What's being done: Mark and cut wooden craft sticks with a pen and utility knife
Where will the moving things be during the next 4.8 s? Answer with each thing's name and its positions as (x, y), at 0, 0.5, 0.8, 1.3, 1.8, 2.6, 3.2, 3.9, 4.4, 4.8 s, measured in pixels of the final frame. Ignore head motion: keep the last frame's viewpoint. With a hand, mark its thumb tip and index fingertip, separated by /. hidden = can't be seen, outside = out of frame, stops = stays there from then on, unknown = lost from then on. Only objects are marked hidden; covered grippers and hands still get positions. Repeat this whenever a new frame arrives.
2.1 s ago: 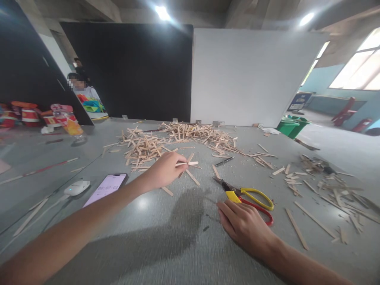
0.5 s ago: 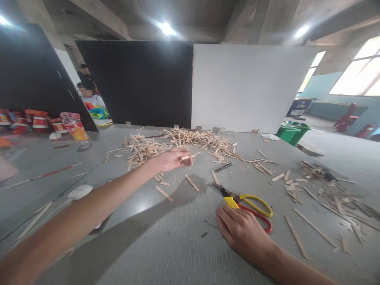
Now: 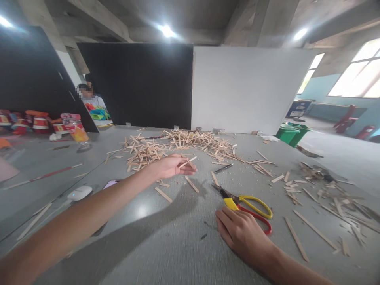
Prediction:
crossed wooden stick assembly: (188, 162) (180, 156) (176, 158) (175, 159) (170, 156) (171, 160) stops
left hand: (193, 158)/(196, 161) (182, 152)/(182, 150) (179, 152)/(177, 151) (176, 154)/(174, 152) (171, 153)/(168, 150) (143, 151)/(140, 147) unknown

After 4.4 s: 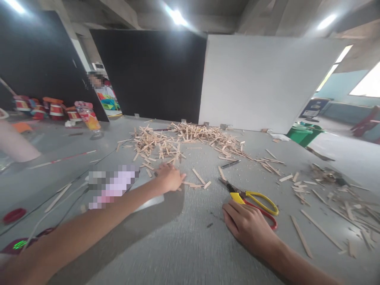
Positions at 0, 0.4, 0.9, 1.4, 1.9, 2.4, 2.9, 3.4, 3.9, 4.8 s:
flat wooden craft stick: hidden hidden hidden hidden hidden hidden (225, 223) (220, 219) (209, 215) (208, 217)
black pen: (230, 164) (230, 164) (230, 164) (230, 164) (230, 164) (230, 164) (228, 162) (243, 197) (238, 209) (238, 209)
yellow utility knife: (236, 198) (236, 198) (236, 198) (236, 198) (251, 193) (262, 198) (273, 202) stops
scissors with yellow and red handles: (251, 199) (251, 199) (251, 199) (251, 199) (260, 196) (278, 194) stops
left hand: (184, 180)/(183, 173) (178, 171)/(176, 165) (170, 158)/(169, 152) (174, 163)/(174, 158) (176, 161)/(175, 155) (201, 245)/(216, 238) (208, 227)/(211, 227) (234, 270)/(217, 231) (227, 257)/(218, 228) (224, 262)/(216, 229)
right hand: (225, 210)/(226, 219) (226, 210)/(226, 219) (226, 211)/(225, 218) (225, 211)/(226, 219) (237, 199)/(237, 205) (249, 188)/(252, 194) (228, 169)/(229, 163) (222, 190)/(222, 198) (212, 209)/(220, 217) (213, 207)/(227, 221)

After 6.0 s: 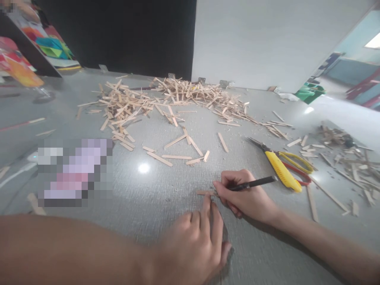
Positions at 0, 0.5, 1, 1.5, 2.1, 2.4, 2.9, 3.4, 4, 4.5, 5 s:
flat wooden craft stick: (205, 192) (221, 194) (215, 188) (215, 190) (215, 193) stops
black pen: (248, 185) (257, 172) (259, 170) (255, 181) (251, 181) stops
left hand: (226, 239)/(216, 206) (231, 240)/(224, 198) (206, 208)/(217, 193) (216, 200)/(217, 178) (224, 206)/(216, 181) stops
right hand: (211, 186)/(229, 198) (221, 166)/(232, 186) (225, 161)/(234, 181) (214, 179)/(229, 192) (216, 181)/(228, 191) (214, 178)/(228, 192) (212, 179)/(228, 191) (213, 178)/(229, 192) (215, 182)/(231, 193) (211, 179)/(228, 191) (212, 177)/(228, 192)

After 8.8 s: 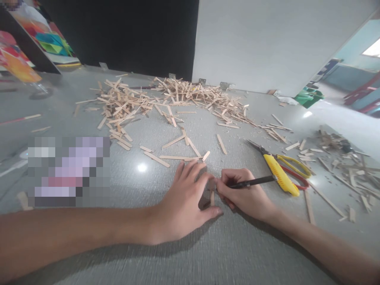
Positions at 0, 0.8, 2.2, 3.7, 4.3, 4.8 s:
flat wooden craft stick: (213, 196) (212, 196) (212, 197) (211, 191) (215, 188) (214, 188)
black pen: (246, 184) (246, 183) (246, 185) (254, 177) (256, 164) (251, 164)
left hand: (221, 211)/(214, 185) (221, 212)/(215, 183) (221, 211)/(216, 184) (220, 211)/(211, 182) (195, 181)/(211, 160) (239, 280)/(239, 271)
right hand: (213, 183)/(228, 196) (213, 184)/(230, 196) (211, 185)/(227, 196) (215, 174)/(229, 190) (238, 151)/(238, 166) (243, 146)/(244, 166)

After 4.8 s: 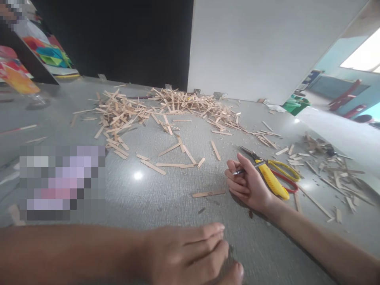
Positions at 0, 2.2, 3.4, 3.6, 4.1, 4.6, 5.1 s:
flat wooden craft stick: (209, 194) (220, 209) (214, 194) (216, 196) stops
black pen: (242, 170) (202, 158) stops
yellow utility knife: (272, 180) (245, 177) (263, 194) (268, 194) (266, 200) stops
left hand: (232, 284)/(233, 276) (212, 228)/(222, 219) (212, 223)/(223, 206) (212, 222)/(219, 208) (212, 222)/(223, 207) (213, 222)/(223, 207) (215, 226)/(225, 207)
right hand: (234, 153)/(236, 172) (247, 172)/(228, 166) (221, 182)/(216, 182) (219, 185)/(219, 189) (219, 186)/(220, 193) stops

